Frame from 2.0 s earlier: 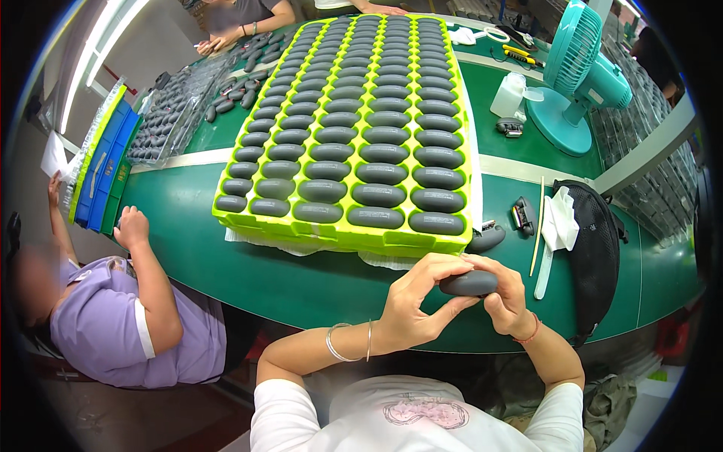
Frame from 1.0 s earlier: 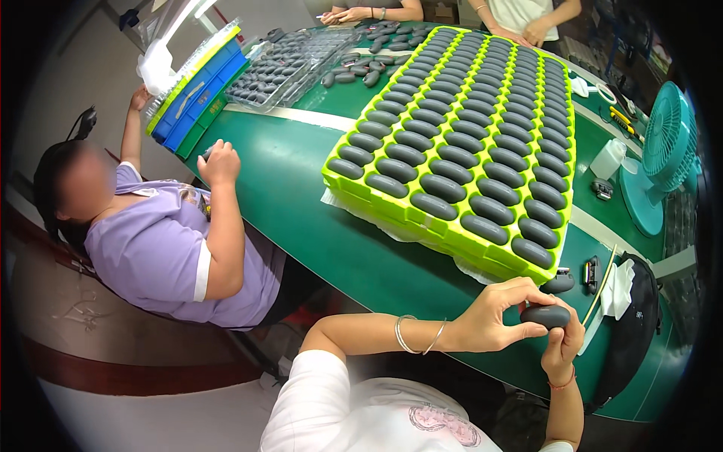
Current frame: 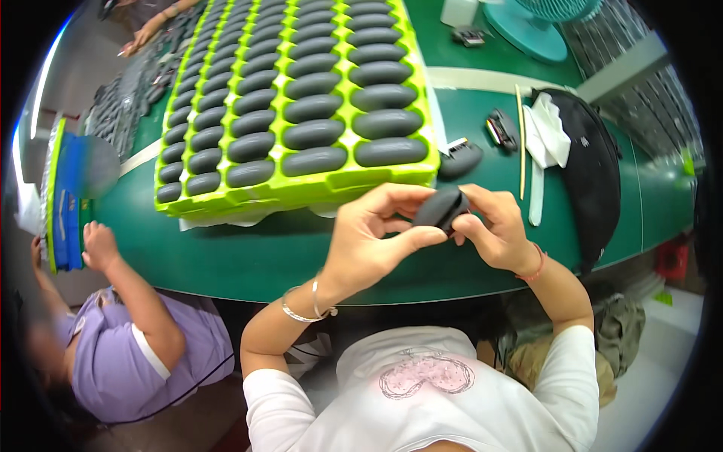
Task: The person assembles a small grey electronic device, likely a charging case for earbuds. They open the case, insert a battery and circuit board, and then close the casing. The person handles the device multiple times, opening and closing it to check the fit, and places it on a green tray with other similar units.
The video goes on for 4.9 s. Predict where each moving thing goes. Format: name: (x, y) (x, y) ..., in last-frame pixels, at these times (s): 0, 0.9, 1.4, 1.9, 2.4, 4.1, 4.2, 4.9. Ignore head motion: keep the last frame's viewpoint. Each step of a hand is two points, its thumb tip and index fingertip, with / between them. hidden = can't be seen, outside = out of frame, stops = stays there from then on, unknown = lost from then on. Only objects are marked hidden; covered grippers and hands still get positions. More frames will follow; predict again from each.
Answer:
grey earbud case inner assembly with lid and battery: (441, 211) (428, 242) (412, 258) (410, 264) stops
left hand: (439, 235)/(434, 194) (409, 225)/(402, 204) (394, 255)/(390, 229) (396, 250)/(398, 236) (401, 259)/(398, 238) (403, 261)/(410, 253) (402, 263)/(412, 259) (385, 249)/(398, 235)
right hand: (452, 221)/(443, 199) (433, 272)/(430, 237) (422, 276)/(421, 252) (422, 282)/(396, 253) (423, 287)/(403, 259) (440, 280)/(407, 219) (441, 277)/(405, 219) (432, 301)/(419, 235)

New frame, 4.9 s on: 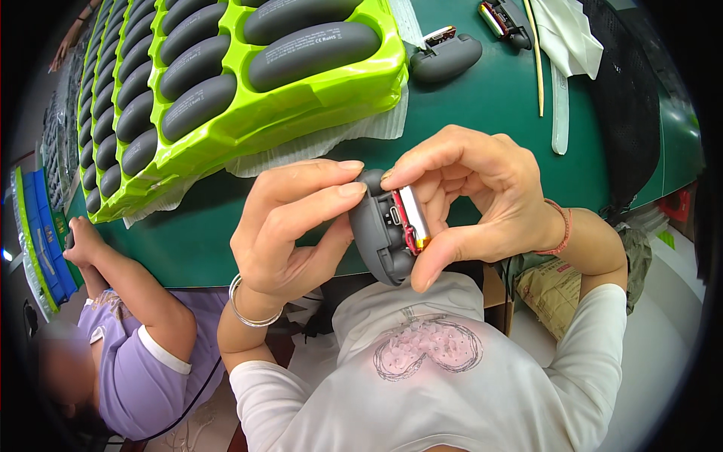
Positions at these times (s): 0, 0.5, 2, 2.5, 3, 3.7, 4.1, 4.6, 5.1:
grey earbud case inner assembly with lid and battery: (386, 228) (391, 235) (392, 253) (395, 252) (385, 235) (371, 205) (365, 214) (356, 227) (352, 188)
left hand: (347, 201)/(354, 188) (361, 209)/(357, 201) (385, 232)/(382, 210) (388, 237)/(388, 205) (375, 212)/(372, 180) (342, 189)/(322, 144) (328, 187)/(342, 160) (335, 214)/(328, 163) (351, 208)/(329, 147)
right hand: (421, 283)/(389, 183) (417, 301)/(389, 198) (425, 307)/(411, 214) (428, 305)/(413, 209) (416, 296)/(398, 193) (398, 229)/(389, 204) (397, 236)/(385, 211) (397, 244)/(375, 216) (406, 192)/(377, 150)

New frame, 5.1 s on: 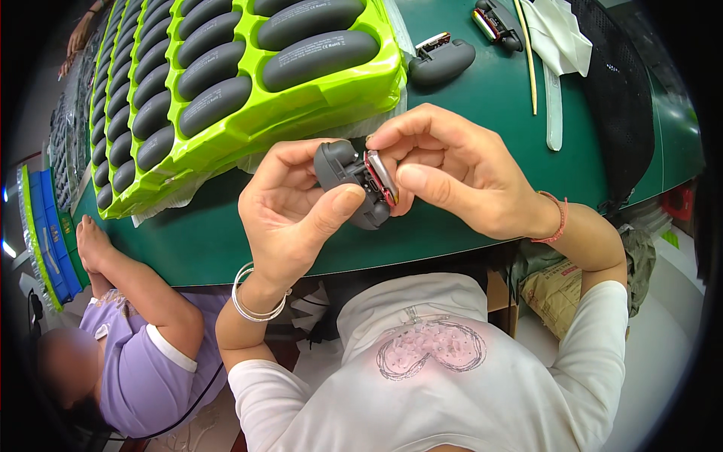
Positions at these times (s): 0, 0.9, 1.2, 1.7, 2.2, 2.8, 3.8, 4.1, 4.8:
grey earbud case inner assembly with lid and battery: (355, 183) (353, 186) (354, 188) (353, 186) (356, 184) (353, 180) (358, 178) (356, 172) (397, 196)
left hand: (354, 202)/(333, 147) (363, 202)/(328, 153) (367, 212)/(330, 159) (366, 210)/(329, 157) (365, 206)/(332, 154) (353, 204)/(328, 152) (359, 207)/(330, 158) (354, 198)/(334, 150) (395, 205)/(394, 163)
right hand: (404, 185)/(378, 149) (396, 192)/(371, 156) (402, 197)/(377, 157) (409, 197)/(370, 151) (407, 201)/(370, 152) (403, 186)/(366, 145) (393, 185)/(378, 153) (391, 182)/(366, 142) (327, 64)/(320, 39)

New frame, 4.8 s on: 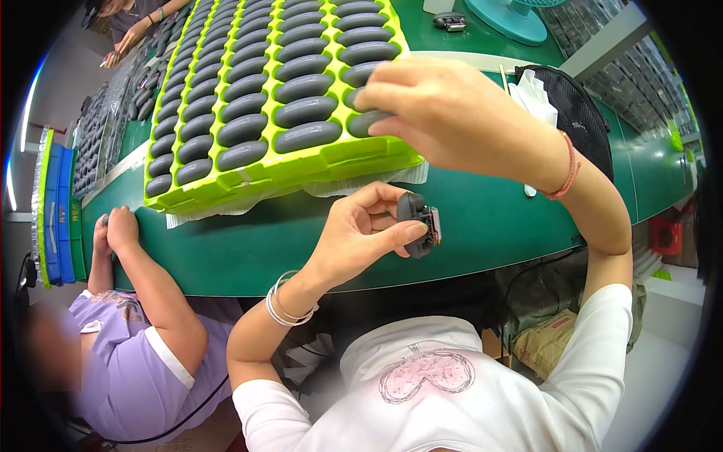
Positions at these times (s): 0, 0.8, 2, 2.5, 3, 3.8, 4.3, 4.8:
grey earbud case inner assembly with lid and battery: (418, 225) (423, 227) (419, 219) (420, 217) (416, 222) (385, 222) (375, 222) (416, 283)
grey earbud case bottom shell: (368, 97) (368, 97) (373, 99) (376, 87) (450, 98) (439, 201) (439, 204) (431, 209)
left hand: (419, 228)/(416, 204) (428, 229)/(424, 209) (424, 221)/(419, 202) (424, 219)/(419, 200) (416, 224)/(418, 199) (382, 236)/(371, 199) (369, 234)/(361, 197) (423, 296)/(403, 254)
right hand: (387, 128)/(386, 112) (386, 129)/(375, 114) (397, 100)/(368, 87) (398, 83)/(366, 63) (480, 91)/(441, 58) (451, 209)/(427, 169) (452, 209)/(422, 165) (442, 213)/(415, 167)

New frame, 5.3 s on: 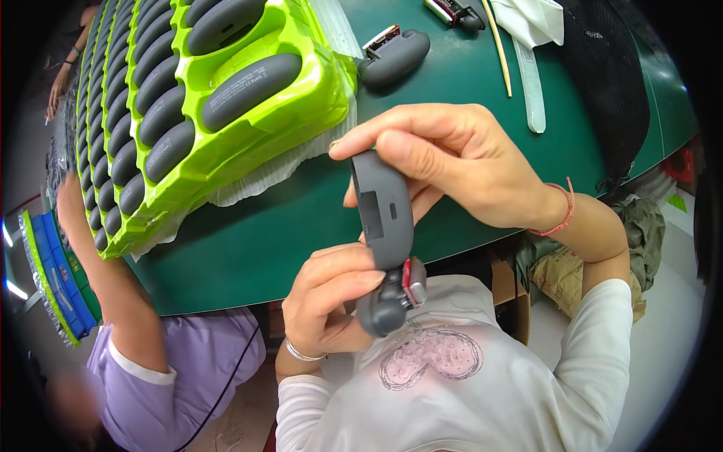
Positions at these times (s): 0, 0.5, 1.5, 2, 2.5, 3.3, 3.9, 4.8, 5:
grey earbud case inner assembly with lid and battery: (390, 298) (381, 295) (308, 255) (338, 218) (334, 198) (340, 193) (331, 192) (275, 199) (282, 186)
grey earbud case bottom shell: (382, 210) (376, 215) (382, 190) (375, 200) (373, 185) (379, 178) (365, 178) (351, 157) (355, 152)
left hand: (400, 287)/(372, 270) (391, 287)/(364, 273) (304, 291)/(287, 213) (344, 251)/(304, 191) (348, 234)/(293, 184) (355, 226)/(301, 179) (344, 222)/(296, 169) (296, 221)/(237, 187) (281, 217)/(248, 169)
right hand: (384, 155)/(338, 150) (383, 221)/(334, 167) (398, 219)/(359, 136) (393, 232)/(347, 154) (387, 224)/(349, 143) (387, 210)/(359, 143) (377, 209)/(346, 143) (378, 184)/(338, 124) (377, 170)/(340, 100)

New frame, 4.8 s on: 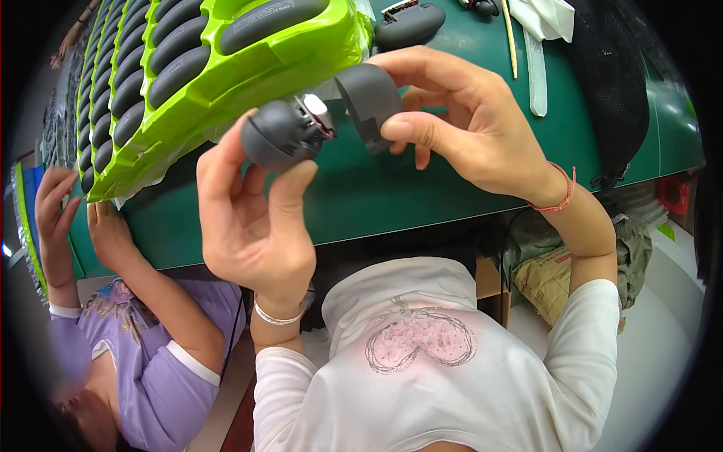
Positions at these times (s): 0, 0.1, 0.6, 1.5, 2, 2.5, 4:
grey earbud case inner assembly with lid and battery: (287, 132) (295, 123) (304, 126) (322, 144) (361, 142) (369, 120) (487, 120)
grey earbud case bottom shell: (369, 105) (376, 99) (376, 111) (395, 147) (406, 124) (434, 97) (520, 115)
left hand: (305, 160)/(249, 115) (290, 151)/(262, 104) (294, 150)/(264, 100) (347, 183)/(265, 119) (381, 181)/(329, 116) (378, 150)/(316, 88) (491, 155)/(453, 88)
right hand: (394, 134)/(360, 73) (396, 117)/(367, 51) (398, 134)/(361, 55) (387, 163)/(358, 124) (413, 167)/(386, 118) (448, 135)/(420, 50) (518, 160)/(505, 67)

